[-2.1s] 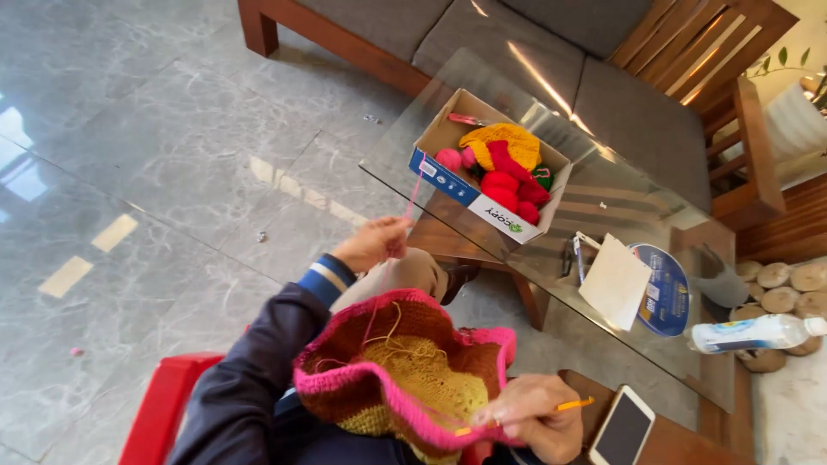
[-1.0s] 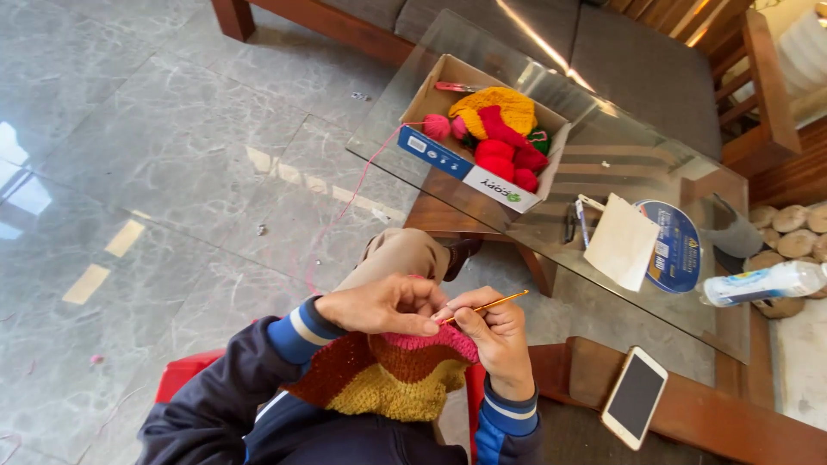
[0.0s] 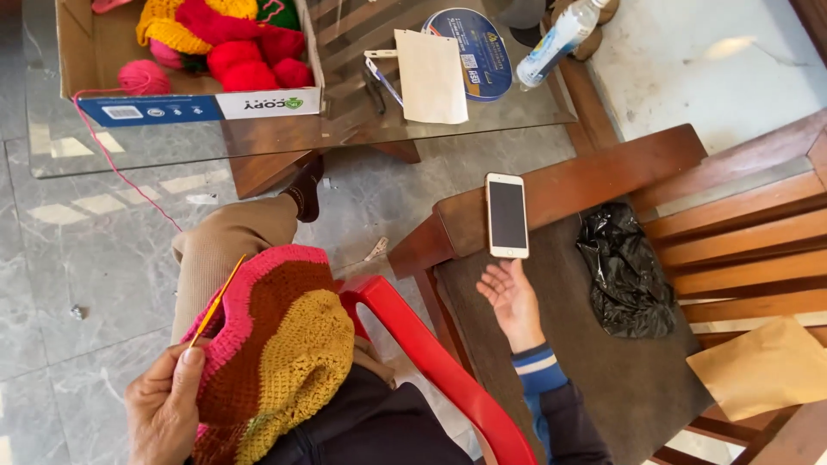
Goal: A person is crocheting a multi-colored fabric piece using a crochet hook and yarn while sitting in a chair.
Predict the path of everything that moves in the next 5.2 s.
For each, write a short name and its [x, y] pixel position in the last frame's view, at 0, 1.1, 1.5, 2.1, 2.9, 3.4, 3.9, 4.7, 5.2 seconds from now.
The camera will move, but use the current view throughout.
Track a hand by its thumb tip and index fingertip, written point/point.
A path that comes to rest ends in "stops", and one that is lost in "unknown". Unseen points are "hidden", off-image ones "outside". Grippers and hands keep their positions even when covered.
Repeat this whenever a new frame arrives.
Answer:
pink, brown and yellow crocheted piece: [271, 349] [283, 362] [275, 386] [283, 403] [243, 424] [243, 418] [233, 423] [243, 416] [234, 427]
orange crochet hook: [217, 301] [285, 337] [273, 336] [354, 307] [303, 302] [295, 300] [300, 344] [299, 310] [310, 298]
pink yarn strand: [129, 181] [129, 181] [129, 181] [235, 296] [224, 326] [246, 316] [245, 301] [206, 292] [215, 293]
left hand: [197, 351]/[211, 344] [248, 374]/[264, 371] [242, 379]/[253, 383] [227, 375]/[232, 295] [148, 392]/[180, 388] [205, 353]/[210, 379] [247, 354]/[204, 300] [166, 348]/[154, 318] [179, 443]/[144, 306]
right hand: [516, 259]/[498, 263] [323, 367]/[305, 317] [238, 361]/[224, 359] [344, 312]/[331, 321] [295, 306]/[287, 315] [282, 302]/[275, 310] [264, 336]/[250, 325] [297, 312]/[285, 317] [310, 297]/[301, 300]

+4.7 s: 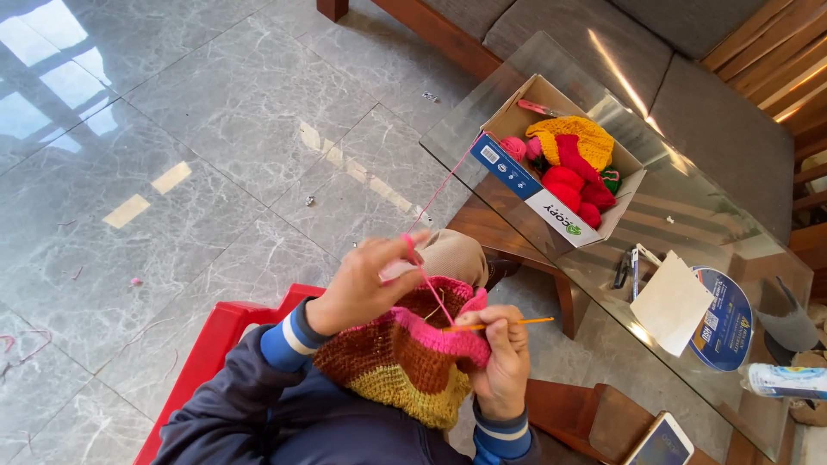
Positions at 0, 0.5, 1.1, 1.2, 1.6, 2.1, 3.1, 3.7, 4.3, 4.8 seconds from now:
orange crochet hook: [500, 324] [513, 323] [510, 317] [514, 320] [469, 355] [493, 368] [469, 349] [516, 343] [475, 351] [492, 384]
pink yarn strand: [413, 251] [434, 259] [422, 257] [422, 259] [415, 258] [408, 250] [422, 270] stops
left hand: [420, 271]/[425, 248] [420, 340]/[449, 241] [441, 329]/[444, 244] [441, 329]/[445, 247] [445, 309]/[436, 240] [433, 306]/[435, 242] [453, 324]/[431, 244] [443, 320]/[451, 260] [452, 328]/[453, 260] [440, 324]/[461, 272]
right hand: [499, 325]/[484, 320] [515, 323]/[503, 319] [508, 314]/[492, 311] [507, 317]/[492, 314] [459, 325]/[457, 318] [477, 351]/[473, 332] [456, 328]/[458, 320] [505, 338]/[493, 334] [464, 348]/[462, 334] [476, 368]/[475, 349]

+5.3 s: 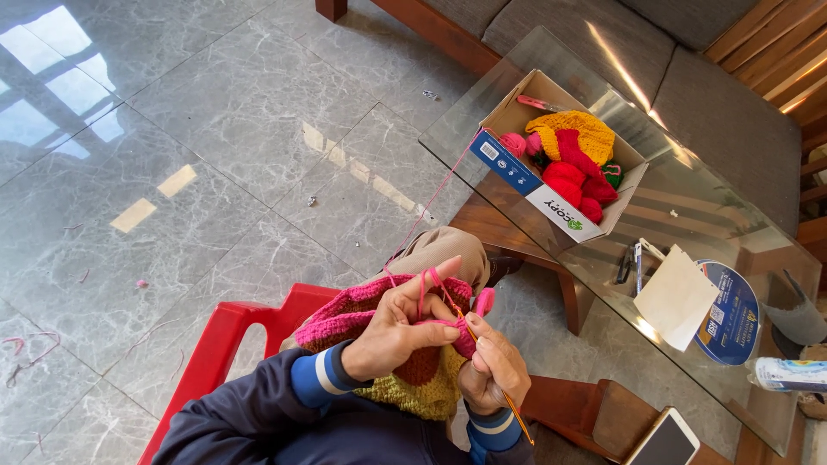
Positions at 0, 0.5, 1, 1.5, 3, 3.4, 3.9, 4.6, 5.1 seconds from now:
orange crochet hook: [488, 364] [500, 378] [521, 335] [516, 347] [512, 319] [512, 320] [487, 351] [488, 349] [502, 367]
pink yarn strand: [429, 278] [414, 275] [433, 279] [435, 282] [417, 280] [421, 266] [422, 258] [412, 260] [414, 274]
left hand: [456, 331]/[458, 261] [433, 314]/[450, 272] [450, 334]/[469, 282] [439, 327]/[467, 291] [436, 308]/[426, 312] [407, 314]/[433, 269] [450, 332]/[435, 239] [443, 307]/[439, 254] [438, 309]/[444, 288]
right hand: [481, 360]/[480, 347] [486, 362]/[485, 345] [515, 332]/[500, 326] [502, 339]/[491, 331] [503, 316]/[489, 319] [507, 318]/[490, 321] [475, 332]/[470, 324] [468, 342]/[464, 331] [485, 358]/[489, 341]

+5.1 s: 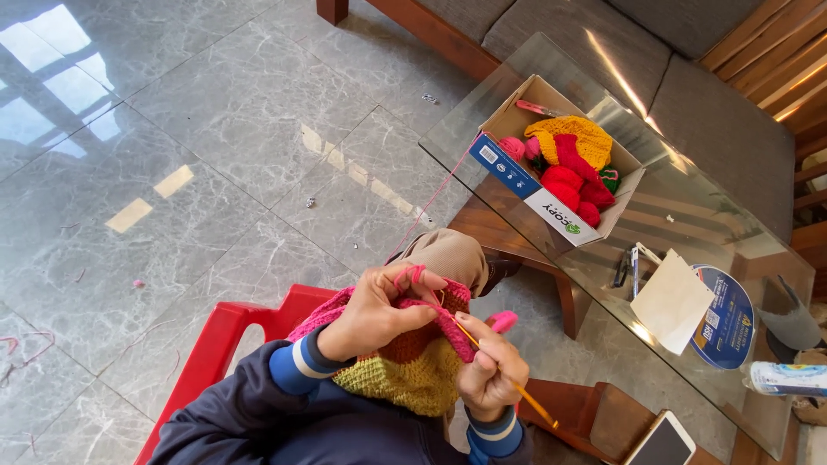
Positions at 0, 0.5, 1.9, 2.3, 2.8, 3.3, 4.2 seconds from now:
orange crochet hook: [501, 367] [501, 316] [511, 339] [507, 343] [524, 343] [507, 361] [493, 358]
pink yarn strand: [415, 274] [425, 285] [408, 270] [429, 258] [430, 262] [437, 265] [442, 282]
left hand: [438, 309]/[444, 288] [443, 315]/[443, 304] [422, 281]/[385, 300] [438, 283]/[448, 248] [466, 349]/[444, 245] [455, 336]/[453, 252] [457, 334]/[471, 279]
right hand: [485, 358]/[489, 341] [502, 313]/[490, 311] [514, 334]/[497, 336] [508, 336]/[492, 340] [516, 338]/[503, 328] [491, 349]/[487, 336] [481, 348]/[479, 336]

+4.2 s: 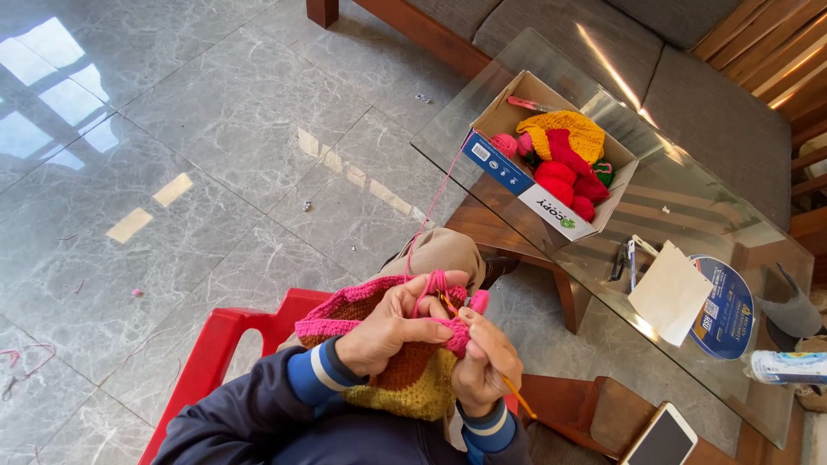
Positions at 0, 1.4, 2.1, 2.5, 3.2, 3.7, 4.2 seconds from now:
orange crochet hook: [488, 355] [492, 325] [509, 325] [481, 360] [511, 329] [455, 348] [510, 355]
pink yarn strand: [435, 280] [433, 279] [414, 287] [434, 280] [426, 285] [420, 271] [413, 281]
left hand: [452, 332]/[465, 277] [458, 323]/[467, 278] [415, 315]/[436, 295] [450, 336]/[460, 271] [442, 331]/[457, 291] [441, 310]/[439, 278] [435, 314]/[428, 308]
right hand: [477, 345]/[474, 333] [478, 319]/[468, 312] [501, 322]/[488, 323] [469, 341]/[470, 328] [504, 326]/[490, 322] [446, 318]/[448, 317] [497, 343]/[483, 335]

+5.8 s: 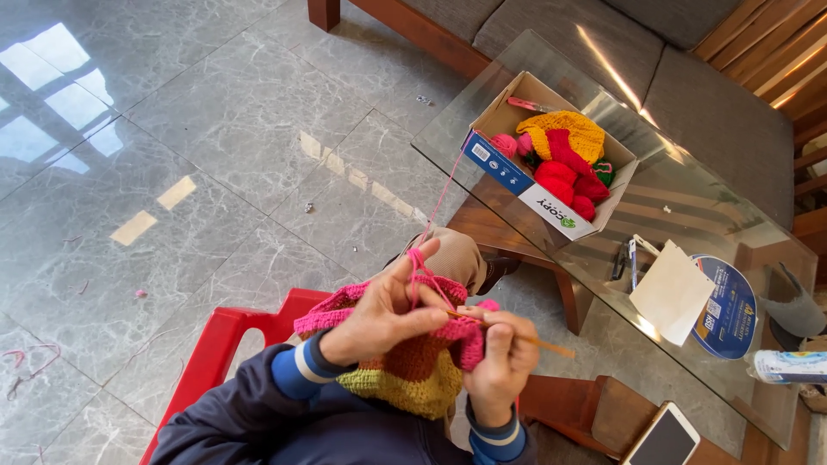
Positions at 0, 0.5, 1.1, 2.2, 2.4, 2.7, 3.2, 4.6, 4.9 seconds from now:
orange crochet hook: [507, 331] [527, 328] [508, 322] [505, 335] [508, 328] [514, 331] [497, 343] [512, 366] [518, 358]
pink yarn strand: [416, 260] [311, 246] [358, 225] [435, 290] [411, 290] [431, 265] [431, 262] [425, 273] [431, 275]
left hand: [442, 312]/[438, 239] [293, 266]/[311, 241] [402, 299]/[436, 262] [439, 315]/[425, 287] [411, 302]/[426, 310] [465, 335]/[440, 241] [456, 330]/[445, 242] [447, 320]/[462, 266] [434, 322]/[464, 279]
right hand: [501, 326]/[488, 319] [528, 327]/[510, 329] [508, 317]/[491, 322] [507, 330]/[490, 339] [508, 323]/[492, 329] [507, 326]/[493, 319] [484, 334]/[476, 321] [503, 356]/[499, 341] [507, 351]/[495, 337]

